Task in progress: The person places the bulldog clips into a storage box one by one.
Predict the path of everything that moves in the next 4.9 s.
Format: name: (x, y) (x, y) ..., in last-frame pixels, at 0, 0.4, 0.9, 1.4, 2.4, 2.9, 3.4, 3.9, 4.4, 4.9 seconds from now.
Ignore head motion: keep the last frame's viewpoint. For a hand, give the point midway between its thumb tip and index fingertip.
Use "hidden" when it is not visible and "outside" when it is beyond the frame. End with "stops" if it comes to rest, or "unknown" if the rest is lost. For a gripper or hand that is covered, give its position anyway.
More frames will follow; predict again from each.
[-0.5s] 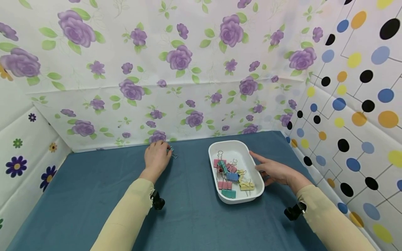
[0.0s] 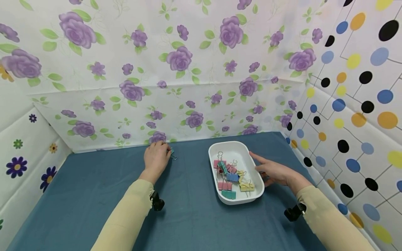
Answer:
teal bulldog clip: (171, 151) (169, 153) (168, 156) (172, 150) (184, 144) (192, 143) (200, 142) (209, 143) (216, 146) (221, 148)
left hand: (169, 151) (165, 150) (164, 149) (167, 144) (178, 137) (186, 136) (195, 135) (204, 136) (212, 138) (217, 140)

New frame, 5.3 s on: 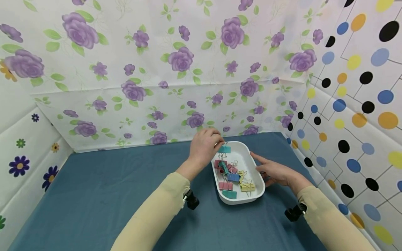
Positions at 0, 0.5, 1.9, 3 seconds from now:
teal bulldog clip: (224, 150) (227, 152) (226, 164) (226, 164)
left hand: (221, 142) (224, 144) (223, 141) (201, 141)

